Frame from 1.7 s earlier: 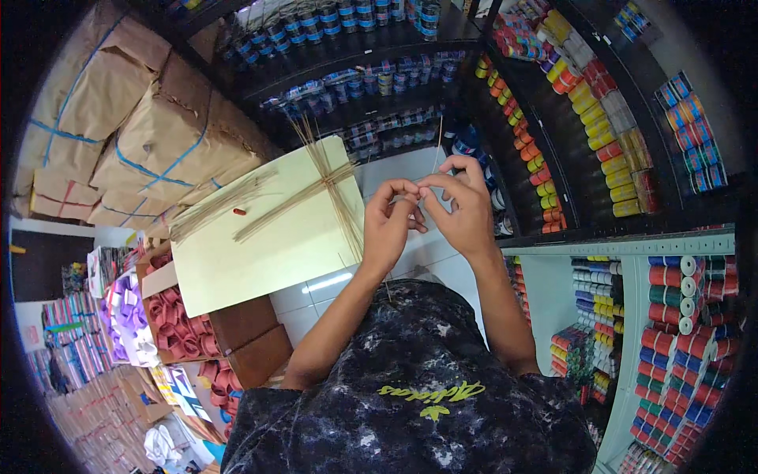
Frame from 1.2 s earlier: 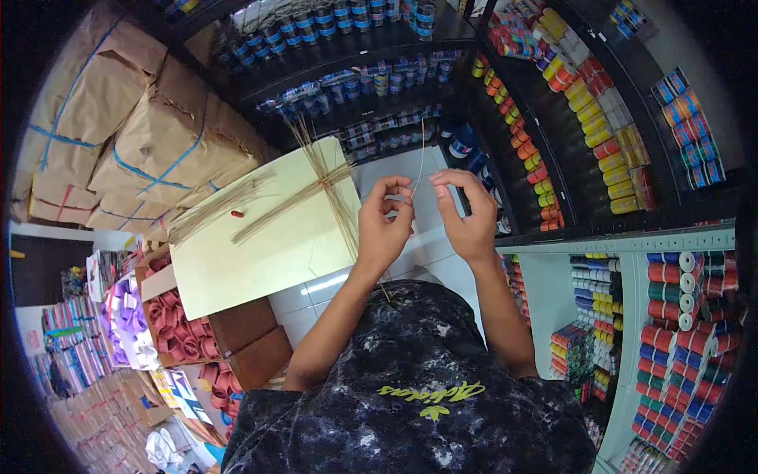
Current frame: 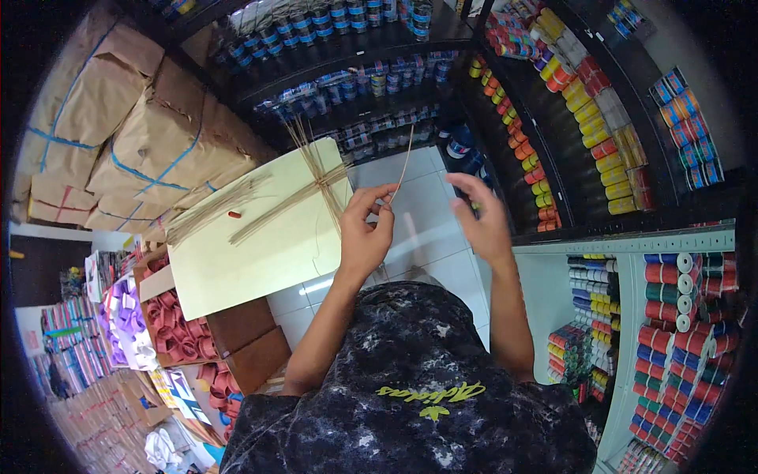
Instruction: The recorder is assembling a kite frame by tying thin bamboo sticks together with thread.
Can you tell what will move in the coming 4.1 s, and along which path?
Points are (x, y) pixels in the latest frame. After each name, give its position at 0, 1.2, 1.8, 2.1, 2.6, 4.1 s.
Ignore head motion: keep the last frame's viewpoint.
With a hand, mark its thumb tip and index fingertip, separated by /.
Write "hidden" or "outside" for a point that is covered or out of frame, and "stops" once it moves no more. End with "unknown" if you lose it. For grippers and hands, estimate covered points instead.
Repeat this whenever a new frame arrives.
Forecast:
left hand: (388, 206)/(397, 187) (391, 221)/(406, 199) (392, 208)/(400, 201) (394, 208)/(395, 203) (380, 207)/(382, 198) (386, 205)/(393, 211)
right hand: (453, 201)/(453, 178) (489, 152)/(477, 151) (399, 227)/(397, 224) (393, 252)/(397, 248) (425, 217)/(421, 213) (404, 202)/(398, 195)

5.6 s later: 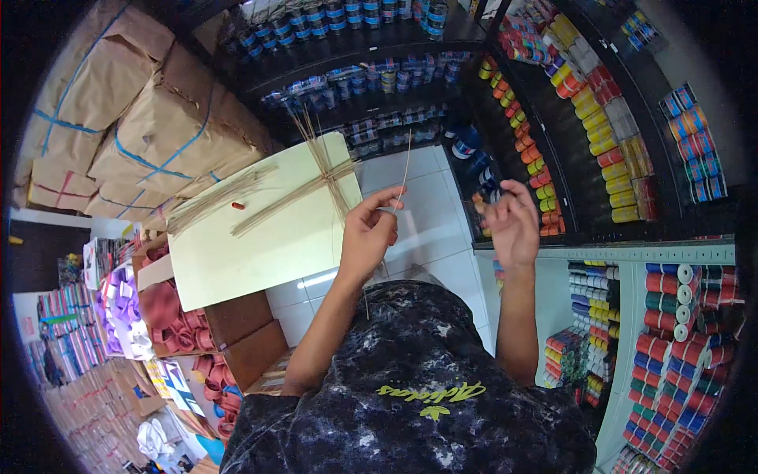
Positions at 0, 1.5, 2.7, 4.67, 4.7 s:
thin bamboo kite frame stick: (399, 199) (416, 202) (399, 199) (400, 188) (400, 188)
left hand: (392, 221)/(403, 191) (405, 225)/(418, 190) (396, 210)/(405, 177) (429, 241)/(433, 230) (428, 241)/(432, 232)
right hand: (516, 201)/(504, 184) (465, 157)/(458, 159) (416, 242)/(410, 240) (441, 246)/(438, 248) (441, 246)/(438, 248)

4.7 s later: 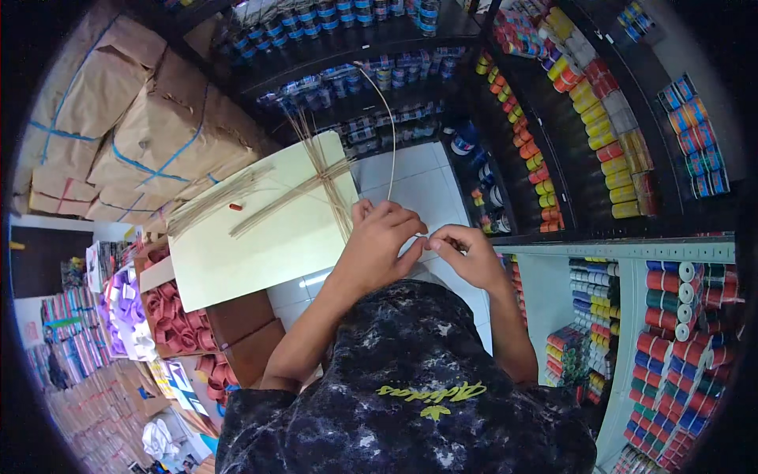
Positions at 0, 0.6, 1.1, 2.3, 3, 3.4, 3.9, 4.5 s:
thin bamboo kite frame stick: (390, 187) (374, 186) (371, 186) (368, 184) (361, 186) stops
fine white thread: (425, 239) (422, 223) (420, 223) (418, 225) (421, 229) stops
left hand: (419, 241)/(423, 231) (409, 232)/(411, 226) (408, 227)/(408, 223) (405, 227)/(406, 223) (413, 231)/(413, 228) stops
right hand: (434, 245)/(431, 246) (432, 233)/(427, 215) (426, 234)/(423, 217) (425, 230)/(424, 226) (424, 232)/(426, 231) stops

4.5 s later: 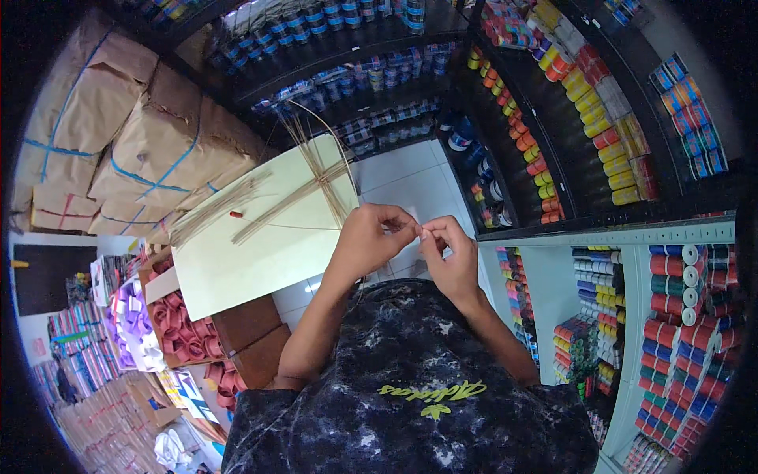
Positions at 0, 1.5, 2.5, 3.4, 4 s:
thin bamboo kite frame stick: (354, 186) (346, 169) (342, 169) (359, 155) (387, 139)
fine white thread: (420, 229) (415, 227) (416, 232) (431, 228) (459, 228)
left hand: (414, 229)/(412, 229) (404, 229)/(404, 226) (406, 236)/(406, 231) (423, 236)/(421, 230) (449, 228)/(453, 223)
right hand: (424, 233)/(428, 229) (423, 230)/(422, 224) (427, 232)/(425, 224) (441, 229)/(442, 222) (467, 233)/(467, 225)

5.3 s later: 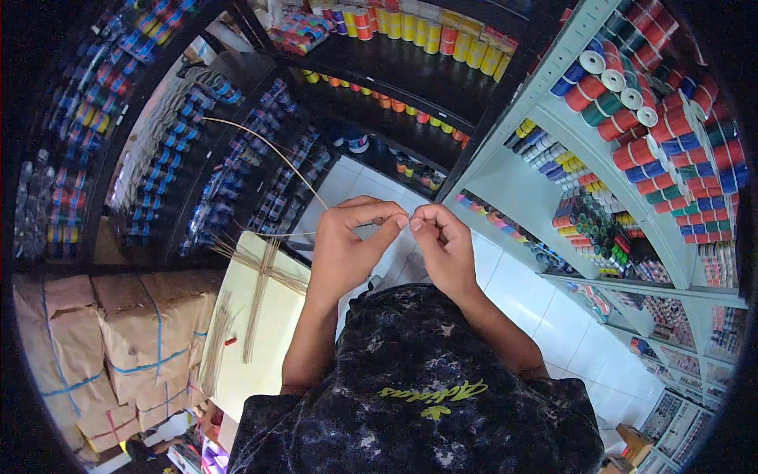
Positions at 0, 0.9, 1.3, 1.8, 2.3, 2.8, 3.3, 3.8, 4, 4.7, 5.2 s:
thin bamboo kite frame stick: (301, 177) (296, 168) (301, 160) (322, 147) (342, 142) (339, 154) (311, 161) (296, 172) (294, 174) (303, 171) (305, 172)
fine white thread: (409, 220) (405, 207) (410, 197) (426, 184) (445, 178) (451, 187) (427, 202) (410, 220) stops
left hand: (400, 221)/(400, 213) (396, 205)/(395, 199) (400, 193)/(401, 187) (422, 183)/(422, 178) (438, 180)/(441, 174) (444, 188)/(447, 179) (419, 205)/(422, 194) (405, 225)/(409, 206) (403, 230)/(408, 212) (402, 222)/(404, 216) (402, 222)/(403, 215)
right hand: (413, 223)/(413, 224) (412, 213)/(411, 207) (418, 201)/(418, 202) (429, 188)/(424, 189) (450, 179)/(440, 181) (452, 189)/(449, 188) (429, 208)/(427, 208) (414, 221)/(410, 223) (415, 228)/(406, 226) (416, 226)/(415, 227) (422, 224)/(421, 221)

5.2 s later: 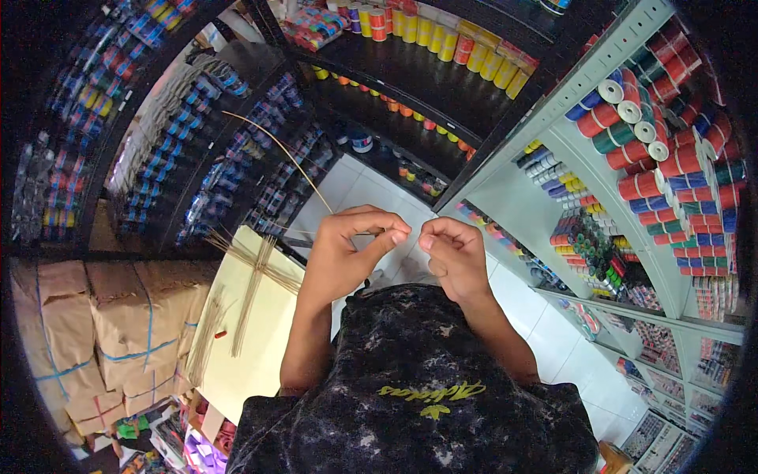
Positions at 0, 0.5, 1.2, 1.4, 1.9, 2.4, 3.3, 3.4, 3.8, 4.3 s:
fine white thread: (415, 237) (411, 227) (408, 218) (407, 216) stops
left hand: (403, 238)/(404, 231) (400, 227)/(402, 217) (401, 218)/(403, 209) (400, 216)/(403, 208) (389, 206)/(391, 202) (395, 210)/(397, 201) (394, 205)/(396, 200) (397, 207)/(399, 200) (400, 208)/(401, 200) unknown
right hand: (422, 240)/(421, 237) (417, 231)/(417, 232) (409, 222)/(406, 222) (412, 219)/(406, 218) (414, 220)/(410, 219) (408, 221)/(405, 221) (413, 214)/(412, 216) (411, 216)/(408, 219) (405, 219)/(402, 220) (410, 215)/(402, 216)

